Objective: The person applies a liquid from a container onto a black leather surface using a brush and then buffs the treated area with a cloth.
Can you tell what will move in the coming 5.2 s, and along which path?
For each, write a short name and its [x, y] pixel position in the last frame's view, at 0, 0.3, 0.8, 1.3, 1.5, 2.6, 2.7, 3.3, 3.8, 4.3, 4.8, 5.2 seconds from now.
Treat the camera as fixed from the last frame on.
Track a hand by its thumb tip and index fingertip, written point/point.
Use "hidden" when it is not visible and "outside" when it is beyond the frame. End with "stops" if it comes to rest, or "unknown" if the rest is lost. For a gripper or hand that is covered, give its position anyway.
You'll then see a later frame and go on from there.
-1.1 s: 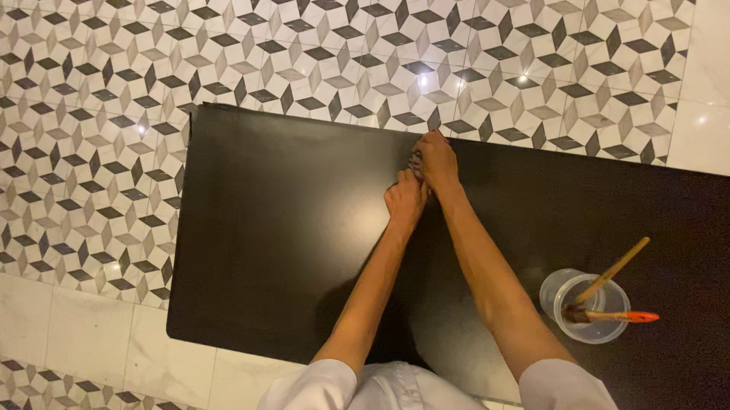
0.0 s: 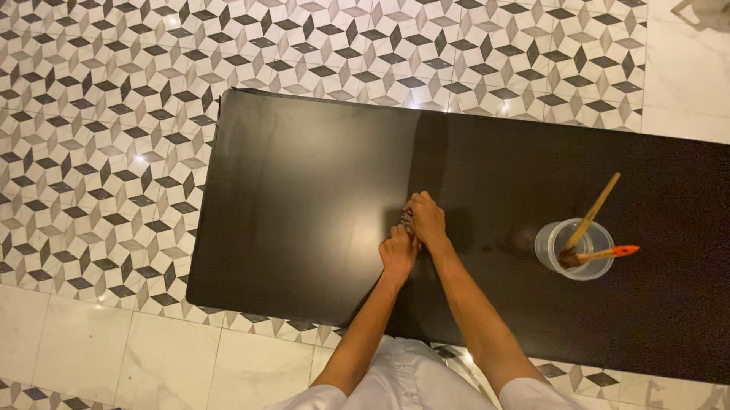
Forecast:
striped cloth: [407, 220] [407, 248] [401, 294] [394, 319] [392, 325] [389, 331] [390, 326] [395, 282] [409, 240] [412, 183] [421, 140] [426, 122]
left hand: [417, 235]/[403, 234] [417, 263]/[403, 261] [410, 308]/[393, 304] [397, 333]/[383, 325] [388, 336]/[378, 326] [380, 332]/[378, 319] [379, 326]/[380, 314] [379, 284]/[385, 273] [391, 237]/[399, 228] [396, 186]/[400, 176] [407, 149]/[404, 141] [424, 136]/[413, 131]
right hand: [411, 211]/[407, 210] [411, 239]/[408, 236] [404, 288]/[402, 284] [404, 315]/[398, 309] [405, 327]/[402, 315] [401, 343]/[402, 328] [402, 338]/[402, 323] [406, 297]/[409, 281] [419, 251]/[423, 235] [422, 192]/[426, 176] [431, 143]/[432, 129] [440, 117]/[437, 108]

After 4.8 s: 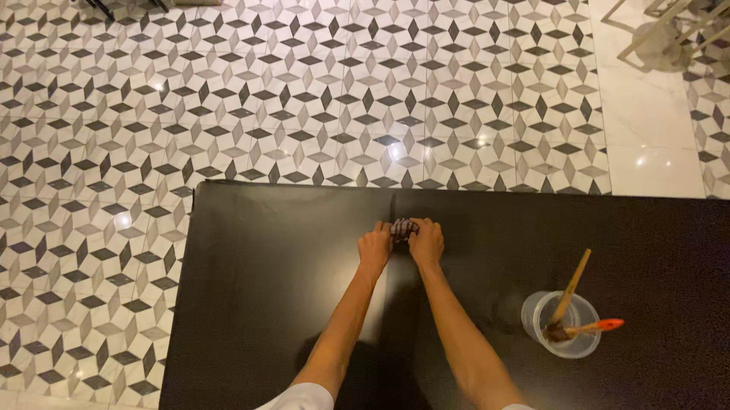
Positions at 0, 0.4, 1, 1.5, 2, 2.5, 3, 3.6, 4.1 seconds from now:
striped cloth: [403, 229] [406, 210] [401, 206] [398, 237] [399, 292] [401, 353] outside outside outside
left hand: [390, 236]/[386, 229] [405, 223]/[394, 219] [411, 220]/[396, 220] [408, 252]/[394, 252] [409, 307]/[394, 305] [409, 372]/[394, 365] outside outside outside
right hand: [412, 233]/[412, 219] [419, 205]/[414, 196] [405, 191]/[403, 185] [404, 227]/[397, 223] [410, 281]/[398, 275] [413, 346]/[400, 336] outside/[398, 399] outside outside

